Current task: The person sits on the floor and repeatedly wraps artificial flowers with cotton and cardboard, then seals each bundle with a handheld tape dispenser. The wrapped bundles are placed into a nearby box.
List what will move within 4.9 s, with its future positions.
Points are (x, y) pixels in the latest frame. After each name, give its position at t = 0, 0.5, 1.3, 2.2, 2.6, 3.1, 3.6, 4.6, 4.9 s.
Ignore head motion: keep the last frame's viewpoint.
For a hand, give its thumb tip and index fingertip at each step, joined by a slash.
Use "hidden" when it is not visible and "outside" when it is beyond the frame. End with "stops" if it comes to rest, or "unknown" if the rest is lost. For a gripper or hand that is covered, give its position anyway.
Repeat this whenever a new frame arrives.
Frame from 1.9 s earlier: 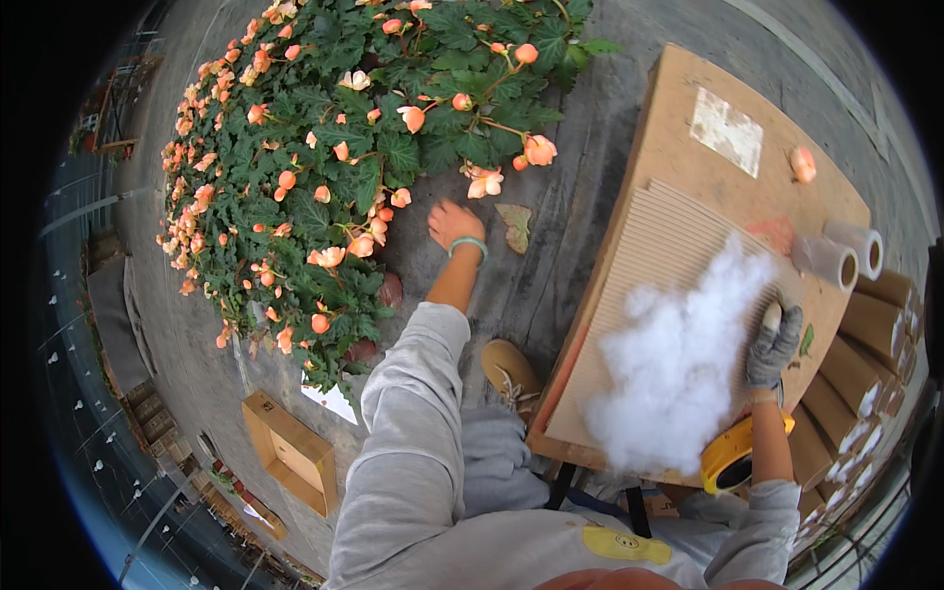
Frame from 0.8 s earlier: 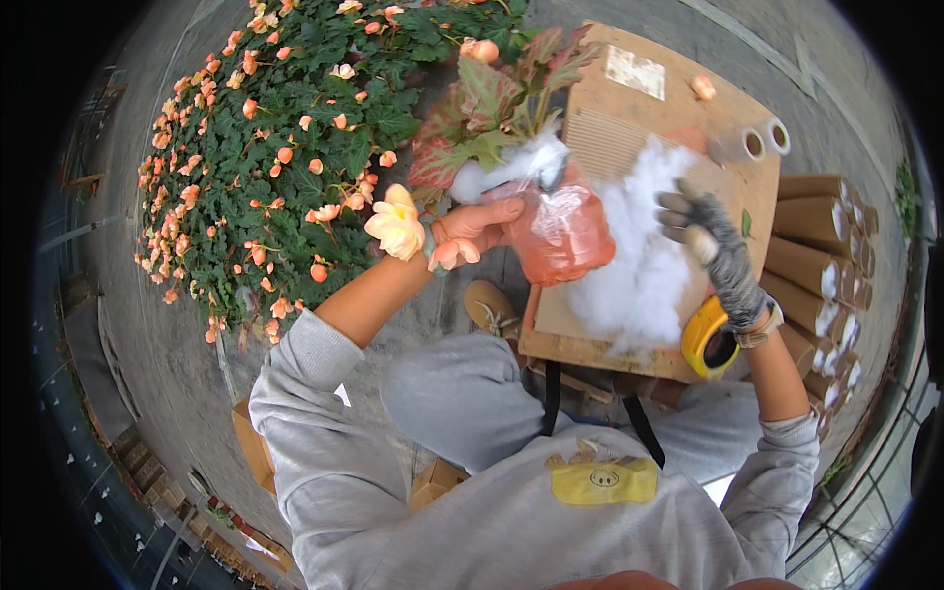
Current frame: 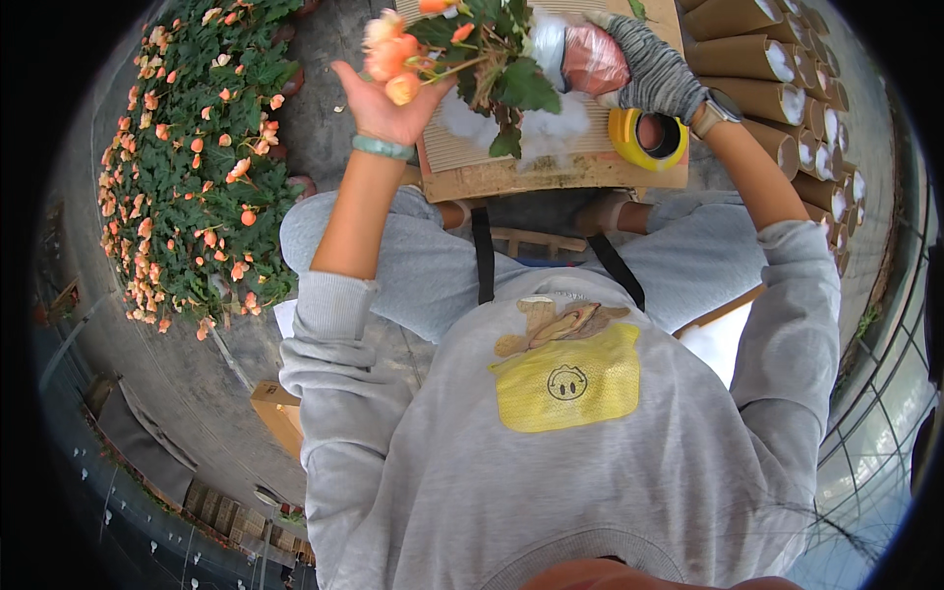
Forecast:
potted plant with peach flowers: (509, 56) (520, 65) (527, 67) (516, 41) (514, 50) (492, 59) (500, 45) (518, 91) (534, 109)
corrugated cardboard wrapping sheet: (531, 96) (531, 96) (531, 96) (526, 53) (520, 47) (505, 72) (511, 57) (506, 90) (519, 98)
yellow tape dispenser: (649, 133) (649, 133) (649, 133) (649, 133) (666, 102) (640, 108) (616, 164) (667, 132) (667, 132)
left hand: (348, 57)/(424, 31) (606, 92)/(611, 29) (585, 97)/(608, 46) (570, 84)/(588, 31) (570, 85)/(584, 38) (570, 90)/(549, 37) (572, 77)/(568, 31) (525, 130)/(551, 94) (509, 150)/(533, 112)
right hand: (608, 88)/(593, 11) (602, 116)/(630, 60) (598, 144)/(607, 124) (609, 69)/(614, 51) (623, 122)/(652, 110) (654, 114)/(635, 108) (599, 179)/(619, 156) (601, 136)/(575, 75) (635, 142)/(646, 83)

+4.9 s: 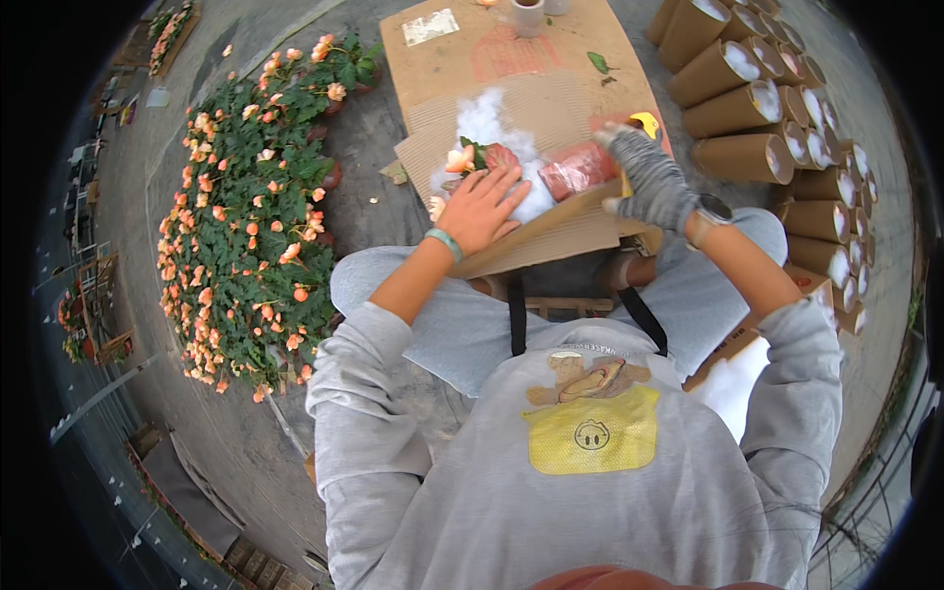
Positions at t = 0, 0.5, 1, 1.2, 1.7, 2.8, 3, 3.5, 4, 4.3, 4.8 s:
potted plant with peach flowers: (524, 181) (523, 178) (518, 175) (513, 178) (501, 190) (529, 192) (525, 192) (523, 175) (521, 159) (522, 196) hidden
corrugated cardboard wrapping sheet: (516, 174) (516, 171) (516, 171) (516, 171) (516, 171) (508, 187) (507, 184) (491, 178) (508, 205) (511, 227) (501, 197)
large white cotton wad: (490, 125) (490, 125) (490, 125) (490, 125) (490, 125) (490, 125) (490, 125) (464, 121) (473, 149) (483, 162) (498, 137)
small white cotton tuft: hidden hidden hidden (813, 310) (539, 163) (532, 188) (528, 190) hidden hidden hidden hidden
left hand: (514, 222)/(526, 184) (490, 215)/(514, 172) (480, 211)/(505, 168) (479, 213)/(506, 170) (500, 219)/(489, 150) (548, 199)/(524, 160) (533, 197)/(510, 175) (513, 115)/(495, 98) (532, 162)/(510, 132) (541, 181)/(513, 132) (515, 156)/(499, 148)
right hand: (621, 191)/(614, 132) (719, 372)/(749, 364) (776, 317)/(792, 306) (800, 309)/(812, 311) (544, 198)/(553, 146) (596, 229)/(592, 186) (576, 221)/(580, 175) (538, 143)/(539, 120) (577, 189)/(539, 140) (587, 213)/(559, 168) (565, 179)/(549, 142)

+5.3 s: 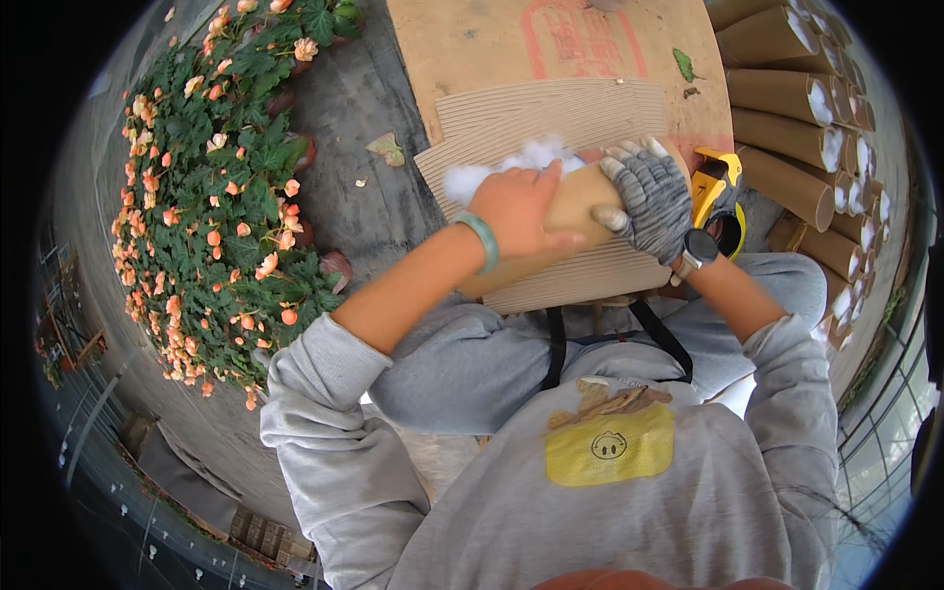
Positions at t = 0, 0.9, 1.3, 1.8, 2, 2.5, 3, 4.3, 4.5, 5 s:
potted plant with peach flowers: hidden (491, 207) (491, 199) (588, 173) (579, 198) (563, 189) (589, 200) hidden hidden hidden
corrugated cardboard wrapping sheet: (553, 221) (537, 226) (535, 227) (549, 239) (557, 253) (549, 240) (560, 250) (537, 186) (548, 212) (573, 180)
large white cotton wad: (509, 168) (522, 163) (506, 159) (542, 167) (533, 184) (521, 176) (517, 199) hidden hidden hidden
left hand: (568, 231)/(547, 167) (498, 146)/(503, 132) (432, 123)/(432, 127) (566, 187)/(580, 137) (552, 227)/(582, 171) (430, 194)/(452, 191) (563, 229)/(584, 195) (515, 180)/(470, 153) (584, 208)/(551, 148) (589, 208)/(569, 132)
right hand: (598, 211)/(611, 162) (604, 213)/(619, 167) (604, 209)/(616, 163) (609, 228)/(623, 180) (613, 245)/(628, 198) (608, 229)/(622, 180) (613, 252)/(631, 201) (565, 119)/(564, 102) (579, 166)/(586, 149) (663, 221)/(703, 198)

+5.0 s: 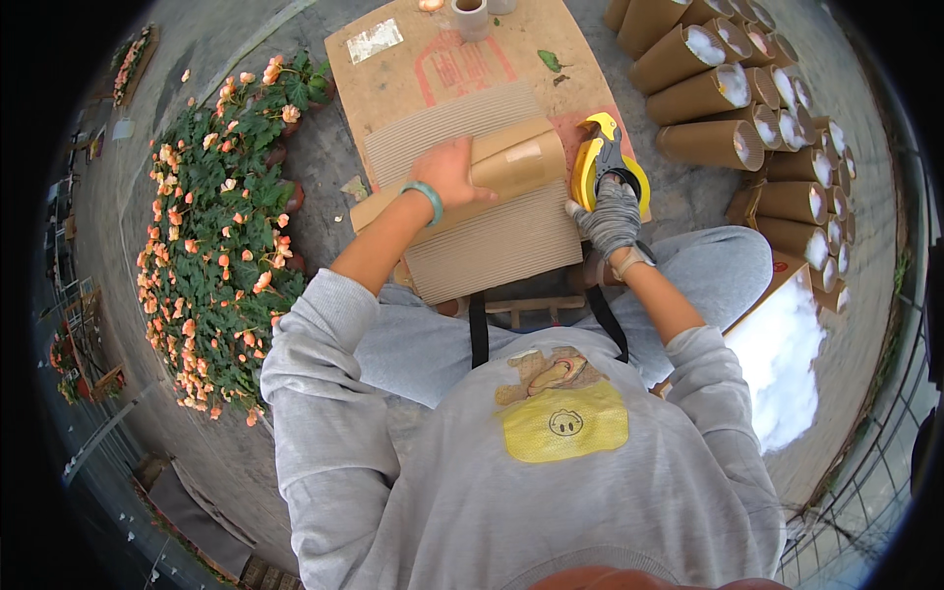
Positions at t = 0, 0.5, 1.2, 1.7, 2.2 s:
corrugated cardboard wrapping sheet: (472, 177) (444, 196) (451, 173) (442, 193) (450, 169)
yellow tape dispenser: (608, 170) (526, 141) (549, 239) (532, 195) (562, 202)
left hand: (488, 196)/(464, 141) (483, 193)/(455, 145) (478, 179)/(453, 122) (486, 203)/(463, 155) (474, 174)/(460, 112)
right hand: (570, 199)/(605, 169) (550, 159)/(542, 151) (574, 258)/(555, 246) (557, 186)/(530, 193) (550, 240)/(570, 194)

